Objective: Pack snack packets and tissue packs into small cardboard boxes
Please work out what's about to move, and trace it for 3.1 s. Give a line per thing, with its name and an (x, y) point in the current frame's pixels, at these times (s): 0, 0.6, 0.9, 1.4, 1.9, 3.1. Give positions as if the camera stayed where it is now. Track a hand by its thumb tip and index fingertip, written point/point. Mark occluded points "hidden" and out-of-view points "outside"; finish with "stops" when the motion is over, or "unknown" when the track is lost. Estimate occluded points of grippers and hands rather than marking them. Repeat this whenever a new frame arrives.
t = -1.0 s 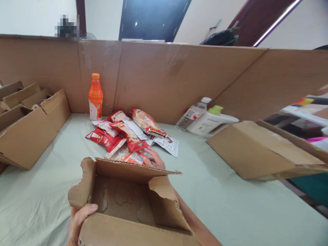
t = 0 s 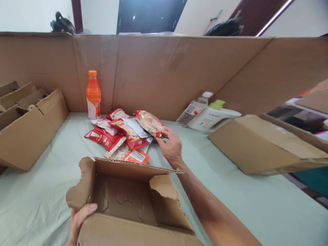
large red and clear rice cracker bag: (152, 125) (175, 166) (168, 160) (168, 159) (165, 159) (182, 171)
left hand: (89, 235)/(92, 207) (93, 219)/(93, 202) (94, 222)/(91, 202) (95, 230)/(90, 205) (92, 237)/(90, 207) (92, 226)/(93, 204)
right hand: (156, 137)/(157, 133) (183, 203)/(181, 195) (187, 174)/(186, 168) (177, 163)/(176, 158) (176, 162)/(176, 160) (196, 176)/(199, 177)

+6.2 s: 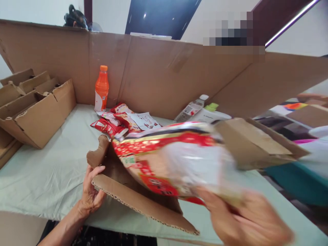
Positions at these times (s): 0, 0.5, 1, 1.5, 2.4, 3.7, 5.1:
small open cardboard box: (136, 191) (140, 191) (144, 184) (144, 175) (145, 177) (143, 172) (146, 173)
large red and clear rice cracker bag: hidden (143, 165) (134, 168) (127, 167) (135, 170) (134, 164) (137, 166)
left hand: (104, 184)/(104, 168) (105, 181)/(106, 169) (107, 181)/(110, 173) (109, 178)/(113, 171) (108, 181)/(112, 170) (107, 178)/(110, 164) (107, 175)/(115, 164)

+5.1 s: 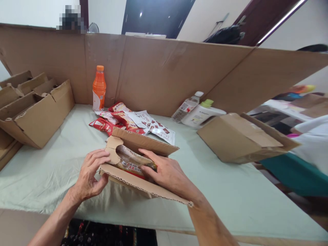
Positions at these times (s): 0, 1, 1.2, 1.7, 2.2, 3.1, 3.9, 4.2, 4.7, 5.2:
large red and clear rice cracker bag: (134, 163) (140, 167) (142, 166) (142, 166) (142, 167) (140, 169) (142, 171) (140, 170) stops
right hand: (144, 164)/(137, 150) (169, 167)/(163, 164) (173, 167)/(166, 165) (176, 163)/(169, 162) (172, 165)/(166, 168) (164, 171)/(156, 179) (166, 178)/(154, 172) (162, 171)/(152, 171) (165, 172)/(151, 171) (163, 170)/(153, 173)

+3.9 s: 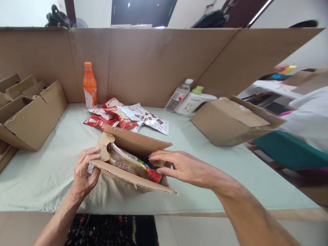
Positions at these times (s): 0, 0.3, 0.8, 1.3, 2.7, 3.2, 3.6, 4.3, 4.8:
left hand: (98, 162)/(102, 157) (97, 162)/(101, 158) (100, 163)/(103, 157) (100, 164)/(103, 159) (101, 167)/(102, 157) (103, 171)/(101, 157) (104, 172)/(102, 156) stops
right hand: (157, 167)/(147, 163) (153, 161)/(145, 162) (156, 162)/(144, 163) (155, 160)/(146, 164) (149, 156)/(143, 160) (153, 157)/(146, 159) (157, 158)/(153, 166) (159, 155)/(153, 163) (159, 156)/(150, 161)

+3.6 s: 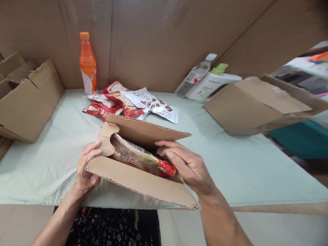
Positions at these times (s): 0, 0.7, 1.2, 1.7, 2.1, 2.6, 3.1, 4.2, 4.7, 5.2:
small open cardboard box: (141, 162) (143, 162) (143, 162) (141, 163) (141, 163) (137, 160) (136, 161) (145, 156) (144, 157) (133, 155)
white snack pouch with brown squares: (165, 111) (165, 111) (165, 111) (165, 111) (165, 111) (165, 111) (165, 111) (161, 104) (164, 109) (177, 126)
left hand: (104, 168)/(102, 151) (108, 170)/(103, 150) (107, 170)/(102, 150) (107, 170)/(102, 151) (105, 170)/(101, 151) (95, 171)/(97, 160) (85, 171)/(95, 166) (120, 170)/(123, 159) (114, 168)/(115, 175) (112, 166)/(110, 171)
right hand: (167, 152)/(161, 160) (169, 148)/(161, 157) (169, 149)/(158, 154) (187, 164)/(182, 163) (176, 171)/(172, 157) (177, 185)/(166, 156) (182, 132)/(172, 134) (167, 109)/(164, 112) unknown

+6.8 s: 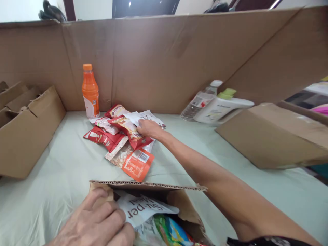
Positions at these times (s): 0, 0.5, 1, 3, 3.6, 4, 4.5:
small open cardboard box: (151, 220) (157, 232) (155, 233) (145, 222) (145, 225) (147, 237) (140, 220)
white snack pouch with brown squares: (137, 119) (141, 118) (287, 160) hidden (141, 242) stops
left hand: (125, 234)/(129, 235) outside/(131, 244) outside outside outside/(122, 237) outside/(105, 231) (99, 237)/(94, 211)
right hand: (134, 130)/(137, 126) (152, 121)/(148, 122) unknown

